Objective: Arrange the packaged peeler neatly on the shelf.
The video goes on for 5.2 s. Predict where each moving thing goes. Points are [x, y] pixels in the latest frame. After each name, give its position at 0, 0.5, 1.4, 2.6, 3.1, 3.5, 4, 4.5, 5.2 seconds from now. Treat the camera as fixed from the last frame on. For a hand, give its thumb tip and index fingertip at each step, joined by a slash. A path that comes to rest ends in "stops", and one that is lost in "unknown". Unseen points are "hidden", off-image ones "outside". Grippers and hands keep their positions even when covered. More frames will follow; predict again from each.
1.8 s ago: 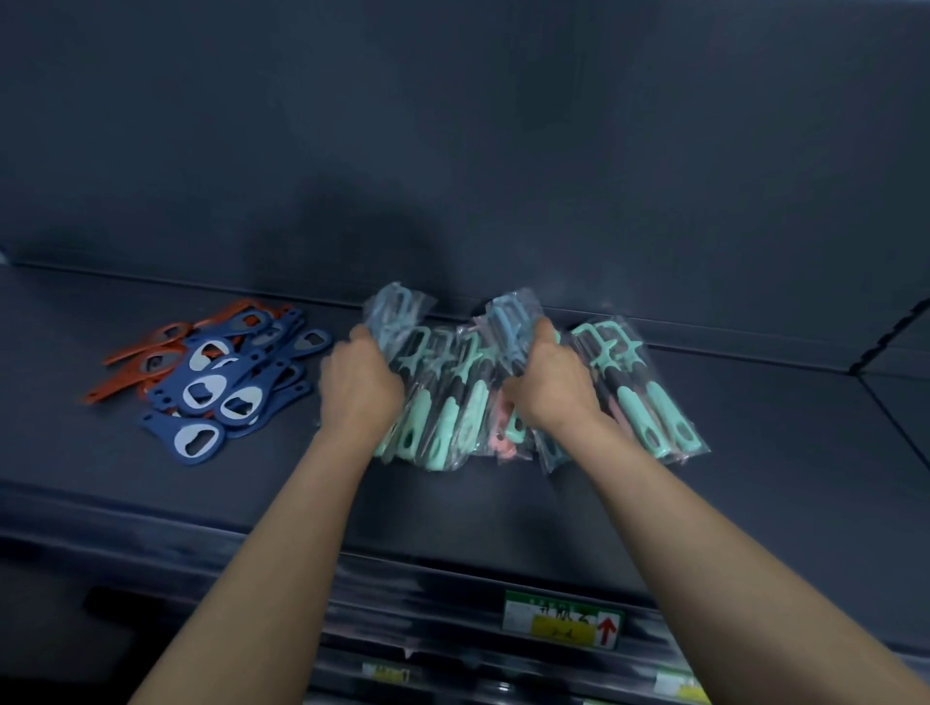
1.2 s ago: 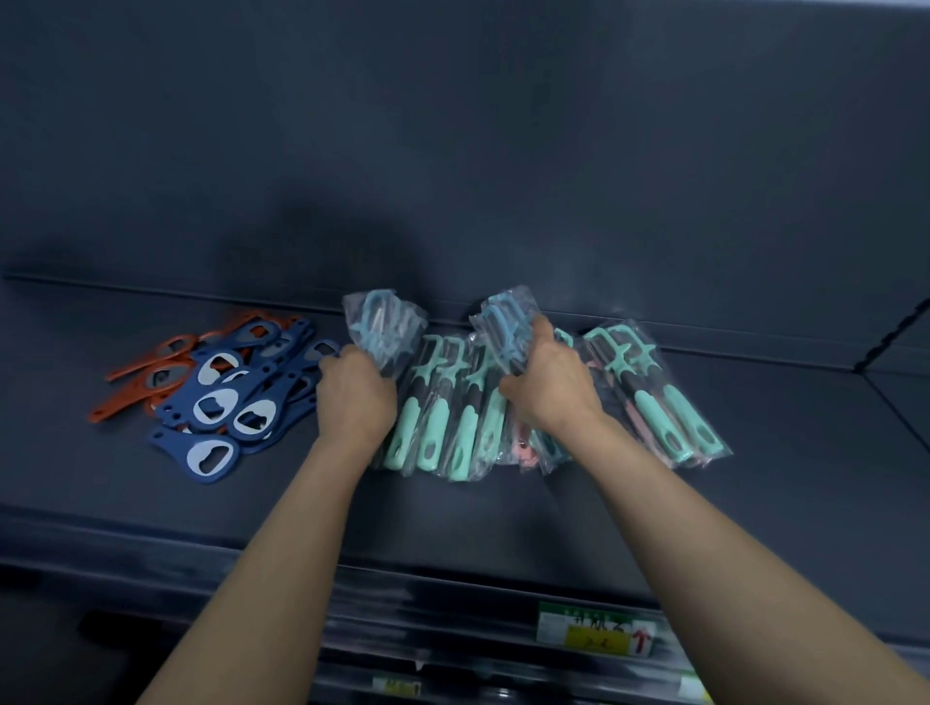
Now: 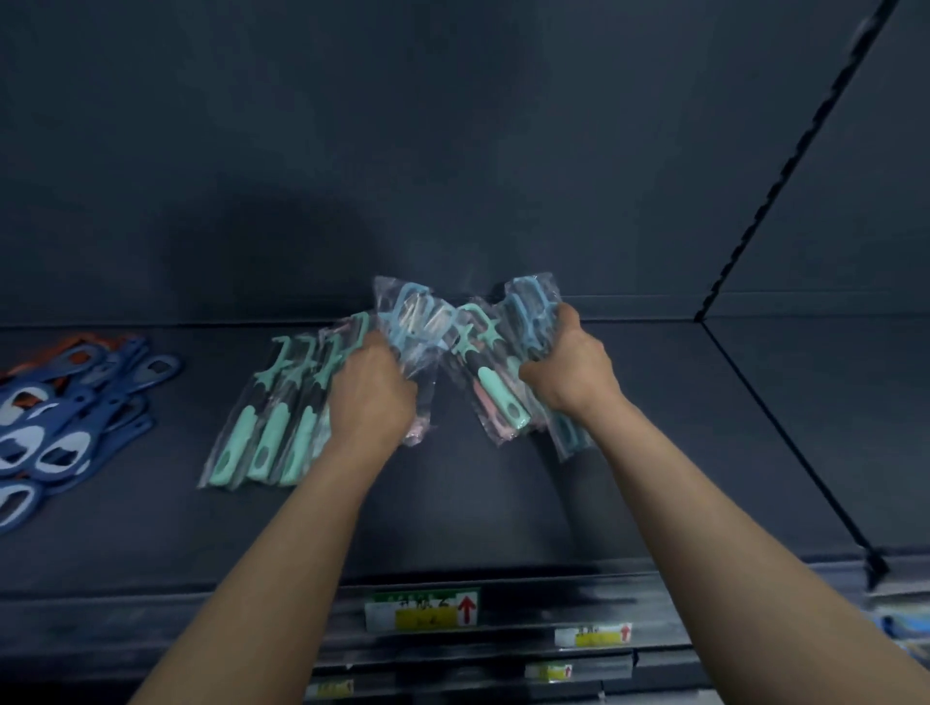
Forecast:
bunch of packaged blue peelers: [407, 337] [532, 327] outside outside outside outside outside stops
bunch of packaged blue peelers: [541, 342] [622, 345] outside outside outside outside outside outside outside
left hand: [399, 378]/[382, 354] [524, 364]/[506, 352] outside outside outside outside outside outside outside
right hand: [527, 362]/[556, 307] [611, 368]/[638, 304] outside outside outside outside outside outside outside

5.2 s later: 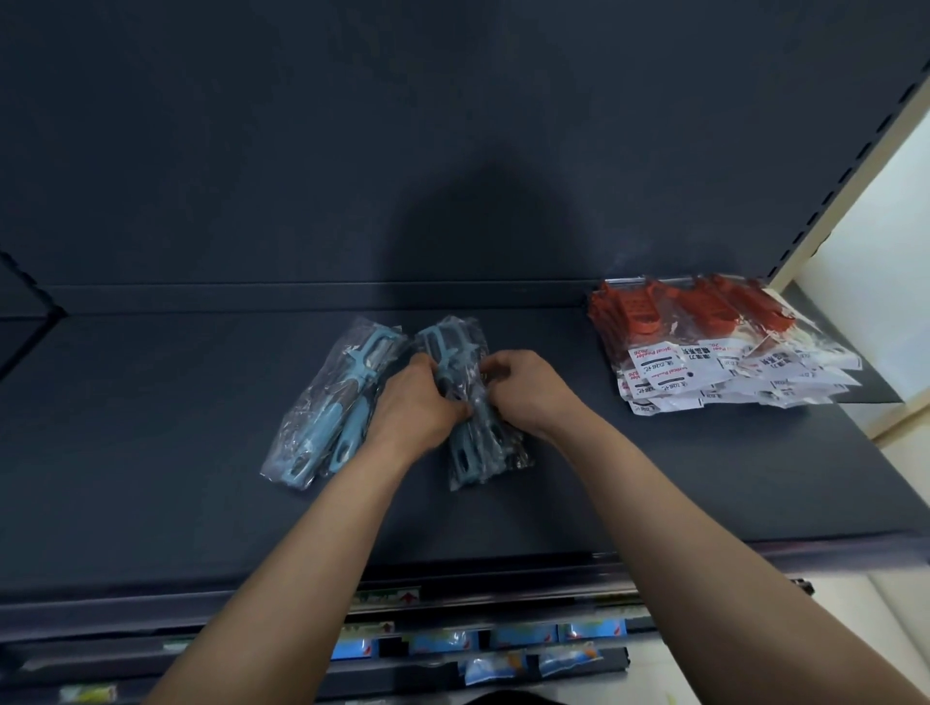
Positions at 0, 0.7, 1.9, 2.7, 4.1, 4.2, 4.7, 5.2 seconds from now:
bunch of packaged blue peelers: [336, 404] [336, 404] [336, 404] [336, 404] [336, 404] [336, 404] [327, 403] [348, 385]
packaged blue peeler: hidden hidden [564, 345] [574, 343] [583, 339] [582, 358] stops
packaged blue peeler: hidden [426, 358] [513, 349] [525, 360] [543, 360] [544, 345] [550, 364] [550, 364]
packaged blue peeler: hidden hidden [470, 407] [470, 407] [470, 407] [470, 407] [461, 381] [471, 365]
left hand: [475, 402]/[446, 374] [423, 388]/[415, 369] [515, 361]/[507, 352] [525, 362]/[525, 367] [537, 363]/[547, 343] [502, 358]/[512, 344] [362, 386]/[367, 373] [362, 373]/[351, 368]
right hand: [490, 388]/[469, 378] [502, 367]/[502, 361] [571, 373]/[566, 356] [594, 372]/[577, 357] [567, 363]/[557, 346] [529, 362]/[529, 355] [466, 385]/[478, 370] [492, 370]/[482, 349]

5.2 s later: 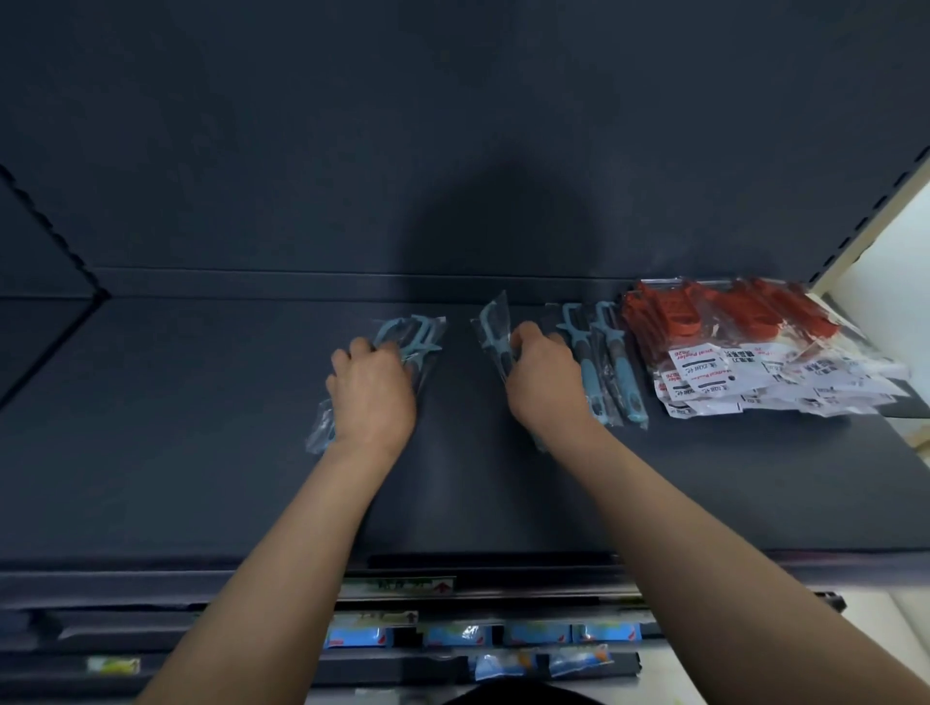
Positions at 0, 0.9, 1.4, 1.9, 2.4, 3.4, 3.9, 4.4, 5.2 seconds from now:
bunch of packaged blue peelers: [385, 375] [443, 355] [450, 364] [404, 363] [413, 364] hidden hidden hidden hidden
packaged blue peeler: [506, 360] [555, 355] [563, 361] [563, 361] [563, 361] hidden hidden hidden hidden
packaged blue peeler: hidden hidden hidden [461, 358] [491, 341] [555, 353] hidden hidden hidden
packaged blue peeler: hidden hidden hidden hidden hidden [470, 351] [502, 349] [517, 358] [514, 360]
packaged blue peeler: hidden hidden hidden hidden hidden [405, 381] [405, 381] [405, 381] [441, 339]
left hand: [398, 364]/[386, 359] [464, 381]/[444, 331] [433, 354]/[437, 307] [417, 368]/[386, 335] [413, 370]/[406, 345] [487, 348]/[483, 336] [519, 336]/[509, 326] [498, 332]/[494, 321] [433, 363]/[427, 375]
right hand: [527, 366]/[517, 345] [559, 347]/[565, 342] [471, 353]/[484, 347] [455, 376]/[476, 358] [508, 362]/[504, 326] [529, 357]/[542, 354] [555, 333]/[558, 340] [556, 336]/[554, 336] [514, 350]/[514, 348]

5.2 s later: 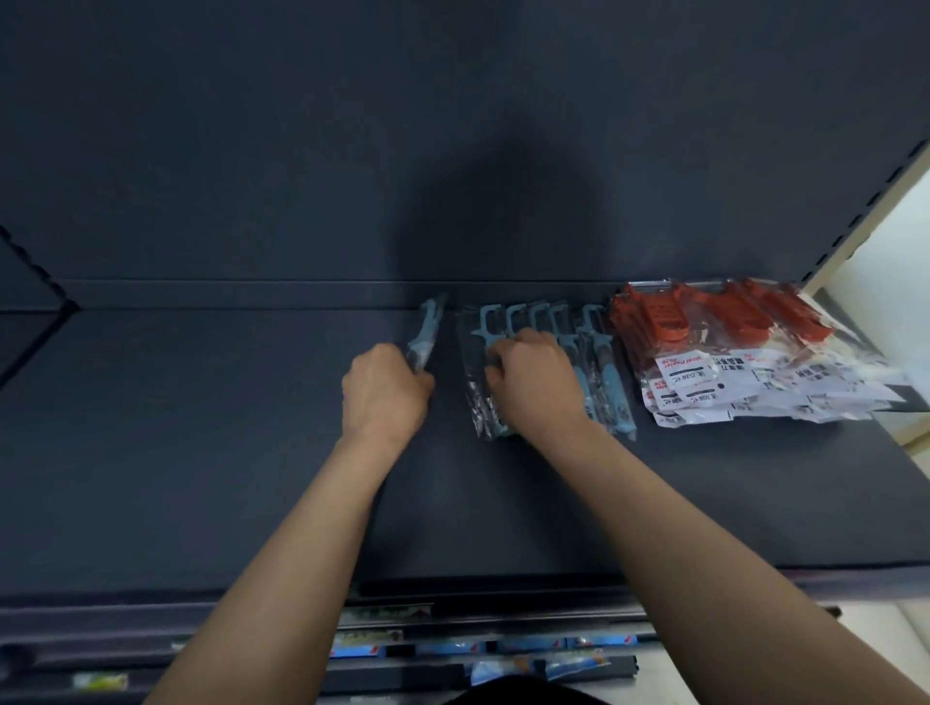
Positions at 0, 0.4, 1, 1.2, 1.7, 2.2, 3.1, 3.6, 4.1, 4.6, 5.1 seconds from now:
packaged blue peeler: [420, 349] [461, 365] [470, 366] [470, 368] [471, 367] [468, 370] [468, 370] hidden hidden hidden hidden
left hand: [412, 375]/[405, 387] [461, 363]/[463, 365] [471, 362]/[458, 351] [465, 358]/[457, 357] [471, 361]/[463, 367] [447, 355]/[437, 350] [17, 486]/outside outside outside outside outside
right hand: [496, 359]/[497, 357] [510, 356]/[519, 351] [501, 361]/[516, 354] [501, 361]/[516, 356] [532, 359]/[533, 358] [506, 361]/[517, 358] [69, 461]/[94, 411] outside outside outside outside

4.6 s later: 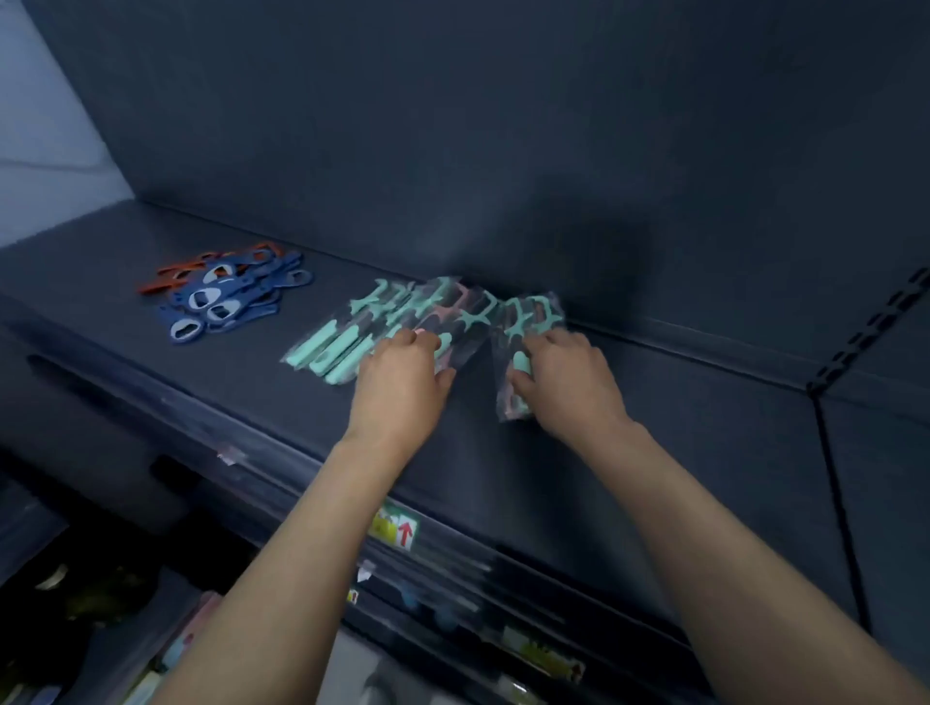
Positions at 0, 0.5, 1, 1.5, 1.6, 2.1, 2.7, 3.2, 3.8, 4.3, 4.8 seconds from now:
bunch of packaged green peelers: [356, 331] [356, 331] [356, 331] [360, 323] [360, 322] [346, 309] [368, 270] [564, 340] outside outside outside
bunch of packaged green peelers: [526, 349] [519, 345] [528, 312] [395, 300] [390, 305] [387, 316] [422, 293] [635, 386] outside outside outside
left hand: [445, 366]/[430, 342] [455, 346]/[437, 315] [435, 325]/[434, 310] [330, 315]/[319, 306] [350, 320]/[326, 308] [327, 333]/[315, 309] [346, 295]/[342, 272] [541, 381]/[539, 338] outside outside outside
right hand: [513, 367]/[528, 352] [506, 359]/[548, 338] [519, 332]/[548, 300] [387, 315]/[411, 300] [376, 313]/[412, 298] [378, 333]/[415, 306] [398, 316]/[431, 292] [608, 421]/[639, 390] outside outside outside

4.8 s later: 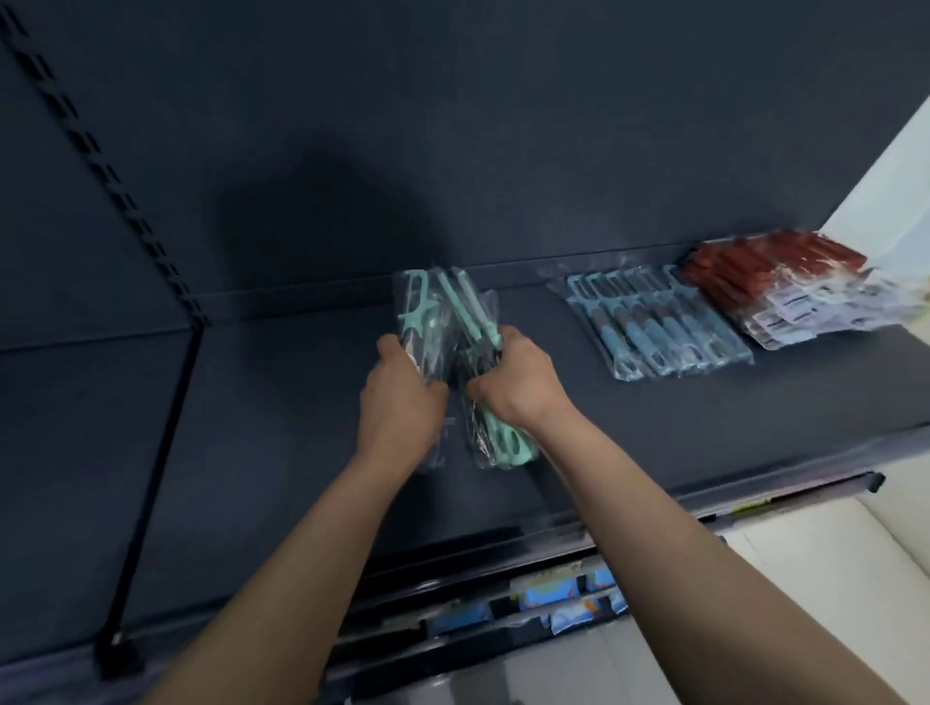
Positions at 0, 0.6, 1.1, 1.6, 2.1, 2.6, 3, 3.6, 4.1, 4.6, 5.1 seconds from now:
bunch of packaged green peelers: [423, 346] [421, 345] [451, 369] [412, 382] [412, 382] [412, 382] [412, 382] [412, 382] [412, 382] [407, 386] [378, 384]
packaged green peeler: hidden hidden hidden [542, 345] [557, 362] [551, 354] [574, 325] [575, 332] [583, 330] stops
packaged green peeler: hidden hidden hidden [503, 357] [516, 355] [521, 354] [543, 329] [558, 330] stops
packaged green peeler: hidden hidden hidden hidden hidden hidden [493, 361] [493, 361] [491, 359] [477, 387] [492, 356]
left hand: [431, 379]/[414, 354] [428, 374]/[410, 348] [463, 353]/[418, 325] [525, 358]/[495, 353] [523, 355]/[518, 349] [522, 357]/[527, 364] [565, 334]/[549, 338] [577, 330]/[556, 334] [550, 320]/[532, 325] [443, 365]/[428, 368] [436, 370]/[423, 371]
right hand: [473, 384]/[484, 340] [464, 380]/[474, 342] [470, 355]/[499, 341] [541, 330]/[549, 328] [562, 346]/[563, 334] [563, 351]/[564, 336] [580, 321]/[583, 312] [580, 320]/[581, 321] [578, 301]/[568, 299] [456, 368]/[483, 364] [485, 345]/[486, 344]

